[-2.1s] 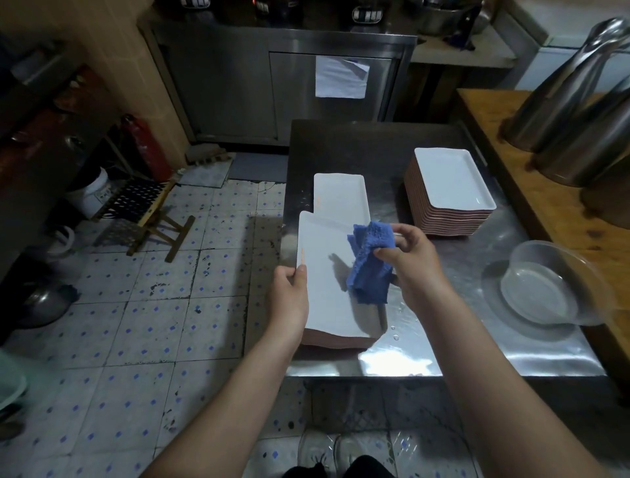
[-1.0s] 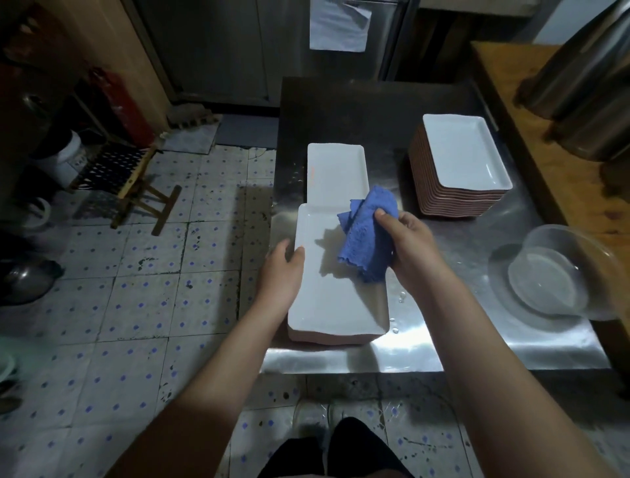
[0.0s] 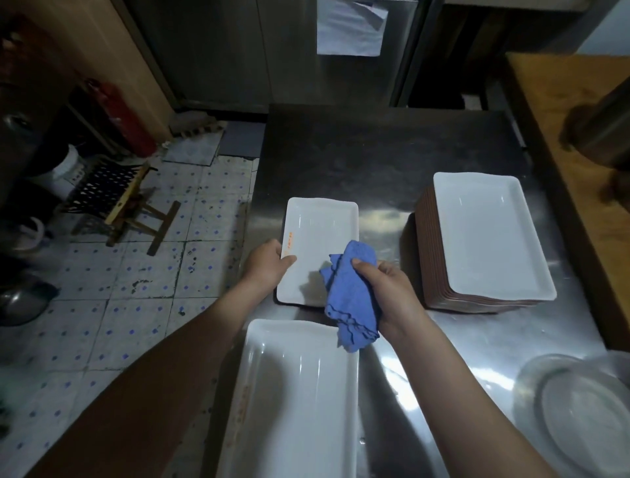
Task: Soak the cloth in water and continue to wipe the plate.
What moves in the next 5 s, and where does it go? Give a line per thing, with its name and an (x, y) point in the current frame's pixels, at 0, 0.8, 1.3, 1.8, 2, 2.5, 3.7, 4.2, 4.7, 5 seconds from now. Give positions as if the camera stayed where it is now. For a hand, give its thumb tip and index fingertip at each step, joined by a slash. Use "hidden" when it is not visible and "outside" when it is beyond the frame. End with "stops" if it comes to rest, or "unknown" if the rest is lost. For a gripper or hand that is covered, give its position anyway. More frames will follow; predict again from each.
blue cloth: (351, 295) (392, 332) outside outside outside outside outside outside outside (247, 465)
white rectangular plate: (318, 248) (292, 239) (439, 326) outside outside outside outside (388, 440) outside outside
left hand: (293, 255)/(282, 258) (243, 230)/(240, 239) (371, 299)/(360, 307) (602, 369)/(589, 381) outside/(608, 391) outside (626, 439)/(594, 403) (297, 475)/outside outside/(208, 474) outside/(199, 455)
right hand: (349, 262)/(347, 267) (401, 292)/(401, 306) (608, 454)/(584, 457) outside outside outside outside outside outside outside/(259, 380)

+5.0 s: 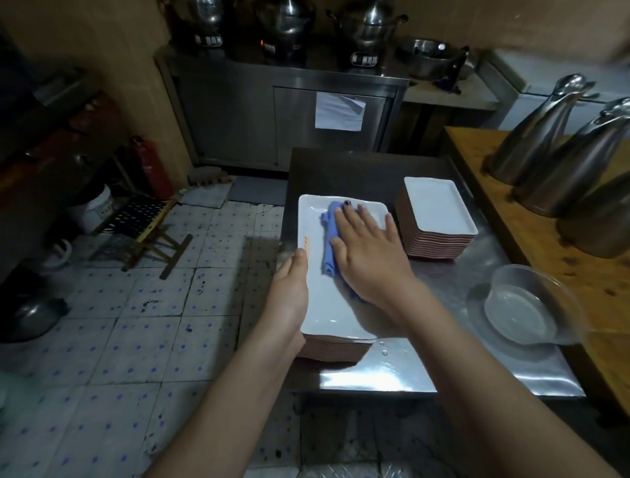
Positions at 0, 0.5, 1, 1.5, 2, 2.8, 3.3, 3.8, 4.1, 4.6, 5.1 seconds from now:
blue cloth: (333, 239) (329, 218) (353, 216) (328, 256) (390, 227) (387, 245) (373, 264) (373, 277) (378, 273) (379, 279) (382, 271)
white rectangular plate: (340, 276) (351, 274) (363, 268) (372, 244) (378, 267) (372, 274) (354, 268) (339, 276) (336, 279) (333, 285) (334, 285)
left hand: (301, 246)/(306, 247) (313, 247)/(324, 241) (328, 245)/(342, 240) (319, 236)/(334, 235) (335, 243)/(356, 252) (328, 250)/(349, 258) (312, 250)/(332, 256) (303, 258)/(319, 261) (298, 263)/(312, 264) (294, 274)/(298, 286) (303, 270)/(296, 270)
right hand: (337, 235)/(338, 202) (337, 216)/(331, 186) (358, 216)/(357, 185) (326, 261)/(328, 222) (391, 228)/(402, 200) (384, 246)/(389, 224) (366, 267)/(370, 241) (375, 256)/(389, 248) (385, 260)/(379, 257) (384, 265)/(379, 261) (388, 258)/(386, 258)

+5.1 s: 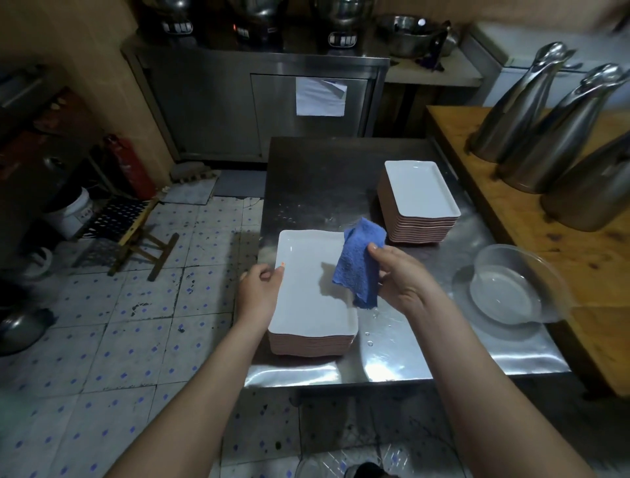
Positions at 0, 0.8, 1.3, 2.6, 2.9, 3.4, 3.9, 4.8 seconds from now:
blue cloth: (359, 262) (447, 220) (459, 208) (448, 213) (437, 221) (444, 189) (446, 183) (439, 207)
white rectangular plate: (421, 188) (421, 188) (422, 188) (459, 175) (469, 192) (456, 197) (459, 204) (445, 208)
left hand: (278, 266)/(272, 266) (390, 196)/(396, 197) (393, 190)/(385, 198) (420, 191)/(438, 203) (419, 196)/(442, 203) (412, 179)/(429, 190) (414, 188)/(433, 199) (400, 190)/(420, 202)
right hand: (364, 248)/(362, 248) (453, 204)/(443, 213) (459, 193)/(461, 199) (444, 196)/(443, 195) (438, 213)/(433, 183) (453, 186)/(450, 160) (451, 180)/(452, 156) (442, 209)/(444, 182)

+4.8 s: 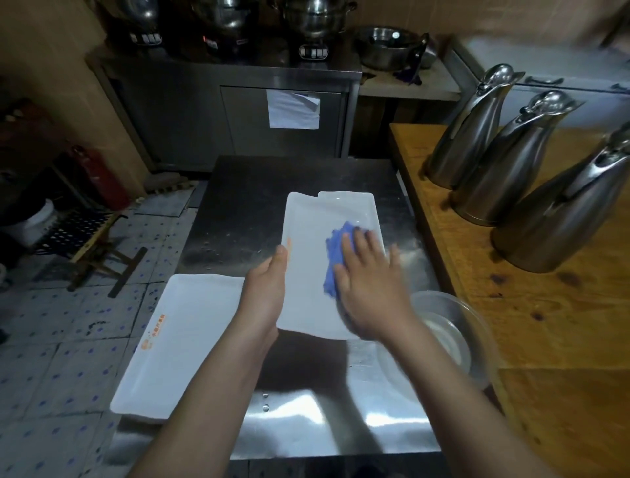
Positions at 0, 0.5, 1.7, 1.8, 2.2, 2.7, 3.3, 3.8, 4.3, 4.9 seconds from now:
blue cloth: (338, 256) (341, 263) (353, 257) (351, 258) (374, 280) (390, 316) (374, 335) (369, 333) (369, 287) (361, 258)
white rectangular plate: (320, 268) (325, 249) (328, 275) (326, 273) (351, 300) (353, 325) (329, 356) (331, 357) (333, 379) (333, 379)
left hand: (280, 241)/(302, 256) (279, 227)/(301, 242) (288, 247)/(309, 263) (285, 246)/(305, 260) (317, 277)/(340, 292) (323, 312)/(345, 324) (299, 349)/(317, 357) (301, 354)/(304, 366) (305, 270)/(306, 274) (320, 226)/(318, 228)
right hand: (338, 261)/(347, 226) (337, 271)/(338, 234) (353, 254)/(354, 231) (351, 263)/(353, 240) (378, 269)/(376, 250) (384, 288)/(394, 279) (373, 319)/(370, 313) (368, 318)/(367, 319) (370, 270)/(365, 273) (362, 241)/(360, 246)

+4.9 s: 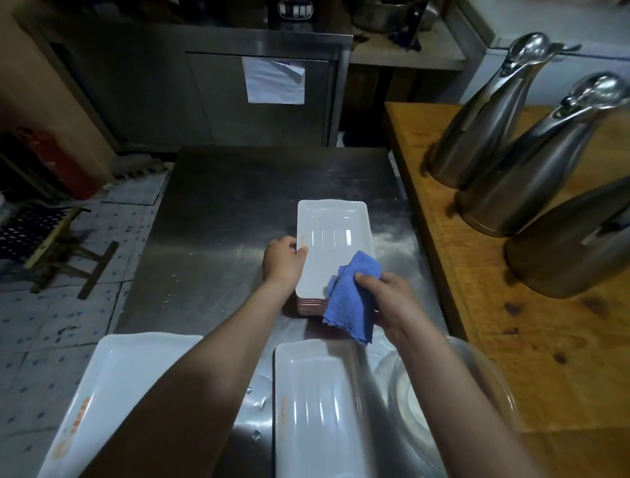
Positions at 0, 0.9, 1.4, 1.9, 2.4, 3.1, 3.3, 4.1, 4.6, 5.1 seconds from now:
blue cloth: (351, 297) (366, 326) (338, 423) (357, 365) (385, 311) (373, 317) (371, 305) (351, 326) (384, 346) (365, 390)
white rectangular plate: (334, 244) (336, 286) (395, 363) (401, 406) (383, 380) (336, 340) (340, 342) (319, 329) (330, 367) (321, 410)
left hand: (301, 247)/(299, 249) (294, 272)/(312, 275) (309, 329)/(346, 335) (315, 338)/(353, 354) (310, 329)/(349, 346) (264, 297)/(298, 317) (273, 302)/(310, 330) (259, 298)/(291, 326) (274, 358)/(300, 374) (282, 403)/(283, 444)
right hand: (353, 276)/(351, 280) (363, 303)/(356, 291) (330, 401)/(323, 326) (372, 366)/(360, 289) (396, 312)/(413, 250) (374, 326)/(377, 267) (372, 310)/(375, 257) (355, 324)/(356, 282) (393, 318)/(393, 289) (372, 371)/(381, 350)

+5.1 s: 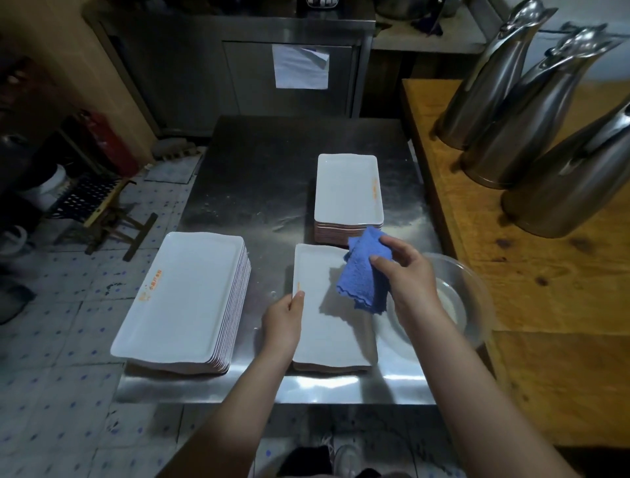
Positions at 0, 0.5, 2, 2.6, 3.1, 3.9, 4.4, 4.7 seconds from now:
blue cloth: (364, 270) (361, 281) (379, 187) (376, 192) (387, 184) (313, 215) (287, 202) (341, 162)
white rectangular plate: (331, 307) (332, 315) (335, 326) stops
white rectangular plate: (348, 188) (348, 188) (348, 188) (342, 189) (338, 181) (350, 186) (333, 193) (316, 201)
left hand: (300, 292)/(299, 316) (301, 303)/(303, 312) (313, 178)/(307, 171) (316, 189)/(317, 193) (304, 173)/(302, 174) (304, 177)/(324, 176) (273, 174)/(302, 195) (277, 174)/(298, 191)
right hand: (370, 257)/(377, 239) (366, 269)/(371, 254) (384, 173)/(389, 160) (382, 179)/(384, 169) (394, 172)/(398, 160) (309, 209)/(309, 170) (287, 203)/(281, 159) (342, 164)/(354, 129)

